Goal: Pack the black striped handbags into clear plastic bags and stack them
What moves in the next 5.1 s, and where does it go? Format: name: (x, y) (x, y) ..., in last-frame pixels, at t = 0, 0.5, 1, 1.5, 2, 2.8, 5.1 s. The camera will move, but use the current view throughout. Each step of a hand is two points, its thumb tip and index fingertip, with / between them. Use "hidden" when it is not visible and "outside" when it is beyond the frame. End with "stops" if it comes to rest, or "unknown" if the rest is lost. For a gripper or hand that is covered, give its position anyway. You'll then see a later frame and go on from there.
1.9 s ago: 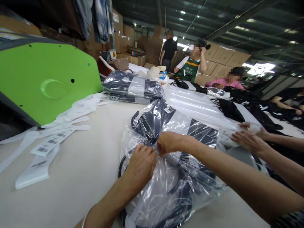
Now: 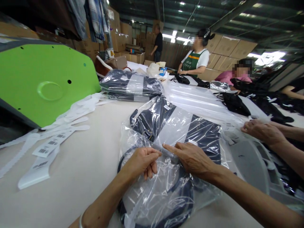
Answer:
black striped handbags in a clear plastic bag: (169, 152) (171, 152) (170, 151) (168, 153) (169, 154) (169, 153) (170, 158)
left hand: (160, 154)/(162, 156) (163, 154)/(164, 156) (161, 155)/(163, 155) (155, 156)/(160, 150) (152, 157)/(160, 147) (154, 157)/(162, 147) (151, 140)/(151, 141)
right hand: (178, 153)/(164, 146) (174, 154)/(165, 148) (164, 150)/(165, 151) (161, 151)/(166, 149) (163, 152)/(165, 151) (163, 152)/(164, 150) outside/(300, 199)

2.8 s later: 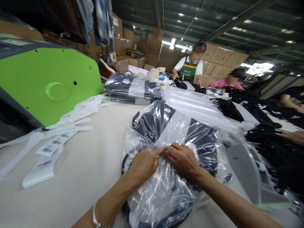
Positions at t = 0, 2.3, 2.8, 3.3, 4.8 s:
left hand: (156, 158)/(163, 149) (153, 142)/(153, 142) (153, 141)/(152, 142) (153, 142)/(152, 141) (148, 136)/(150, 137)
right hand: (165, 153)/(165, 151) (294, 201)/(288, 197) outside/(298, 203) (278, 217)/(275, 225) (151, 131)/(157, 121)

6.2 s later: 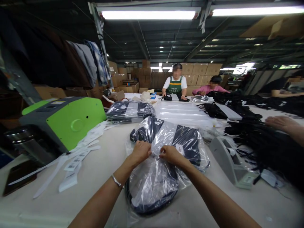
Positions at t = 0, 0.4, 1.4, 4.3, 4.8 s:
black striped handbags in a clear plastic bag: (162, 155) (160, 155) (161, 156) (157, 145) (160, 159)
left hand: (151, 152)/(150, 152) (151, 149)/(151, 152) (151, 153)/(148, 147) (197, 138)/(195, 143) (211, 207)/(211, 203)
right hand: (161, 156)/(160, 152) (155, 154)/(151, 147) (161, 164)/(151, 157) unknown

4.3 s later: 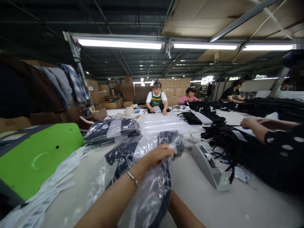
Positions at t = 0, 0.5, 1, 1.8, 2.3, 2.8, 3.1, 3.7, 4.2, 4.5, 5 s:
black striped handbags in a clear plastic bag: (140, 168) (147, 182) (149, 180) (150, 183) (142, 192) (136, 190) (146, 180) (150, 177) (152, 180) (150, 180) (150, 181)
left hand: (175, 153)/(176, 158) (200, 226)/(199, 220) (134, 201)/(137, 187) outside outside (73, 216)/(80, 208) (120, 184)/(122, 174) (138, 174)/(136, 173) (138, 173)/(136, 176) stops

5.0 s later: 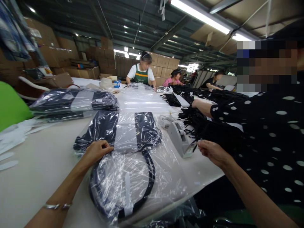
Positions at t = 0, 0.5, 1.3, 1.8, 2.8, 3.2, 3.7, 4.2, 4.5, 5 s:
black striped handbags in a clear plastic bag: (124, 153) (127, 152) (125, 150) (125, 150) (121, 150) (120, 154) (112, 153) (113, 149) (112, 149) (108, 152)
left hand: (113, 147)/(108, 150) (112, 147)/(110, 149) (111, 148)/(109, 148) (112, 148)/(109, 148) (89, 137)/(83, 131) (129, 183)/(133, 180) outside/(94, 193) (106, 201)/(108, 169) (99, 197)/(98, 176) outside/(108, 195)

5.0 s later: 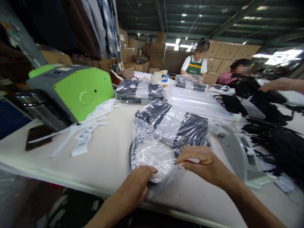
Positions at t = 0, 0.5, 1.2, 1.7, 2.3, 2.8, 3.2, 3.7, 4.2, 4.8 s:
black striped handbags in a clear plastic bag: (166, 139) (168, 143) (169, 143) (169, 146) (170, 148) (170, 147) (167, 141) (163, 138) (162, 137) (164, 139)
left hand: (142, 188)/(158, 174) (149, 195)/(168, 178) (172, 191)/(175, 182) (164, 209)/(174, 192) (178, 201)/(183, 200) (164, 198)/(171, 190) (158, 180)/(162, 179) (143, 175)/(147, 166) (138, 177)/(142, 159) (159, 136)/(158, 135)
right hand: (178, 164)/(177, 166) (202, 193)/(197, 194) (205, 202)/(203, 204) (202, 197)/(197, 193) (210, 223)/(204, 226) (211, 215)/(207, 222) (184, 174)/(181, 177) (161, 138)/(160, 140) (160, 138)/(161, 139) (160, 137)/(163, 136)

